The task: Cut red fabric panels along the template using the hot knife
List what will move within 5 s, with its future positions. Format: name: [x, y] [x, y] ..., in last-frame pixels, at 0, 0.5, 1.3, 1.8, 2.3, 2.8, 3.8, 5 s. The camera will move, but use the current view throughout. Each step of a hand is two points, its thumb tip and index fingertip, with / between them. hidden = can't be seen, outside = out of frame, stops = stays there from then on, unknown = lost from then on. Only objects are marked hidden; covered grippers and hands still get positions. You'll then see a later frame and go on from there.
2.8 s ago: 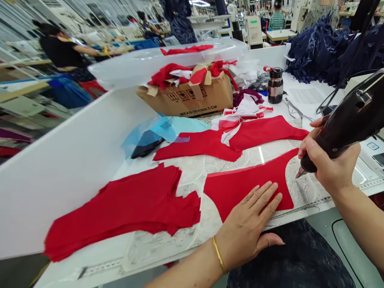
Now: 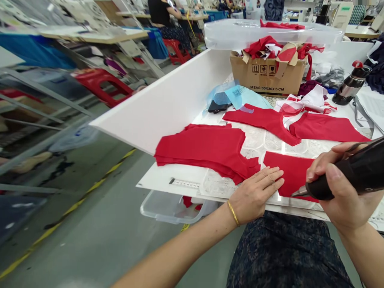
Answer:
black hot knife: [350, 173] [370, 183] outside [383, 172] [324, 102] [312, 101] [309, 137] [328, 118]
left hand: [264, 190]/[286, 182] [261, 188]/[285, 181] [263, 185]/[288, 177] [260, 188]/[283, 181] [265, 193]/[280, 184] [266, 193]/[279, 183] [270, 198]/[279, 192] [280, 191]/[287, 182]
right hand: [319, 163]/[334, 152] [348, 168]/[359, 157] outside [371, 154]/outside [281, 114]/[290, 109] [274, 110]/[282, 108] [283, 133]/[291, 125] [303, 110]/[313, 109]

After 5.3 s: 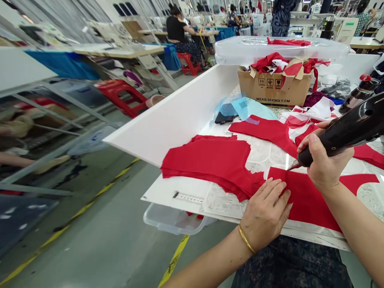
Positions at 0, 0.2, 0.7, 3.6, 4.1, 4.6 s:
black hot knife: [343, 132] [343, 132] [368, 140] hidden hidden outside
left hand: [291, 203]/[292, 192] [289, 202]/[290, 194] [317, 212]/[314, 200] unknown
right hand: [304, 133]/[313, 129] [304, 133]/[313, 134] [333, 134]/[343, 130] unknown

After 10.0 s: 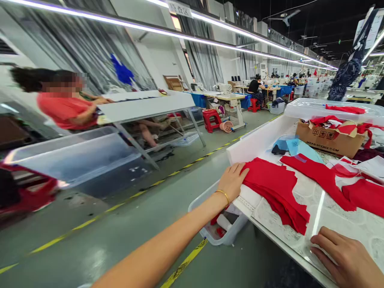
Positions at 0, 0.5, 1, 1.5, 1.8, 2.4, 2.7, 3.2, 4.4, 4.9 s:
red fabric panel: [273, 186] [264, 177] stops
red fabric panel: [366, 196] [366, 196] [366, 196] [369, 199] [368, 197] [356, 235] [352, 232] [356, 235] [357, 246] [357, 246]
sheer red fabric panel: [317, 174] [317, 174] [317, 174] [317, 174] [317, 174] [317, 174] [317, 174] [317, 174] [317, 174] [347, 179]
left hand: [237, 179]/[248, 172] [303, 193]/[303, 194] [352, 198]/[346, 202] [358, 194]/[352, 196] [366, 207]/[360, 211] [334, 267]/[350, 254] [346, 283]/[363, 252] [345, 280]/[360, 251] [330, 260]/[336, 252] [324, 212]/[323, 212]
right hand: [317, 242]/[313, 249] [372, 242]/[365, 246] outside/[382, 261] [382, 246]/[381, 260] outside outside outside outside [346, 204]/[342, 204] [352, 198]/[348, 201]

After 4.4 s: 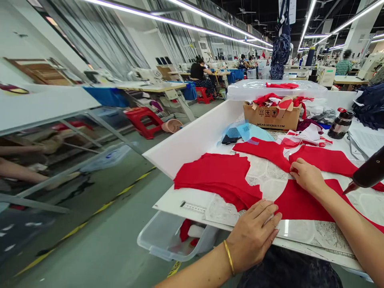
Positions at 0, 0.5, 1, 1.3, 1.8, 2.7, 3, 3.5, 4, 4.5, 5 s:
sheer red fabric panel: [267, 152] [267, 152] [268, 150] [299, 180] [319, 194] [318, 198] [314, 196] [320, 195] [310, 194] [301, 194] [301, 194]
left hand: [277, 226]/[283, 216] [275, 186]/[275, 185] [283, 167]/[280, 162] [267, 161]/[267, 169] [289, 200]/[291, 205] [286, 197]/[285, 206] [285, 201]/[286, 202] [319, 240]/[314, 207] [309, 238]/[318, 205] stops
right hand: [293, 171]/[290, 172] [295, 165]/[293, 169] [300, 167]/[298, 171] [335, 196]/[328, 200] outside/[383, 212] outside outside outside outside outside outside

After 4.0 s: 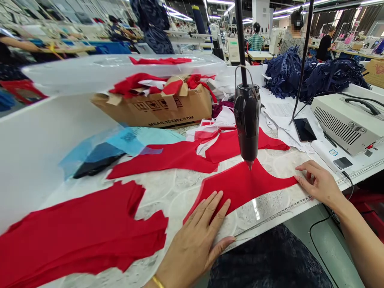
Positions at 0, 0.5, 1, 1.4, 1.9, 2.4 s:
black hot knife: [247, 122] [247, 122] [247, 122] [247, 122] [295, 118] [327, 122]
left hand: [234, 235]/[232, 199] [234, 234]/[233, 199] [234, 233]/[235, 199] [272, 245]/[270, 202] [309, 233]/[298, 192] [315, 223]/[301, 187]
right hand: [297, 175]/[296, 171] [304, 174]/[299, 171] [298, 174]/[300, 177] [259, 157]/[272, 129] [273, 134]/[280, 128] [297, 137]/[305, 132]

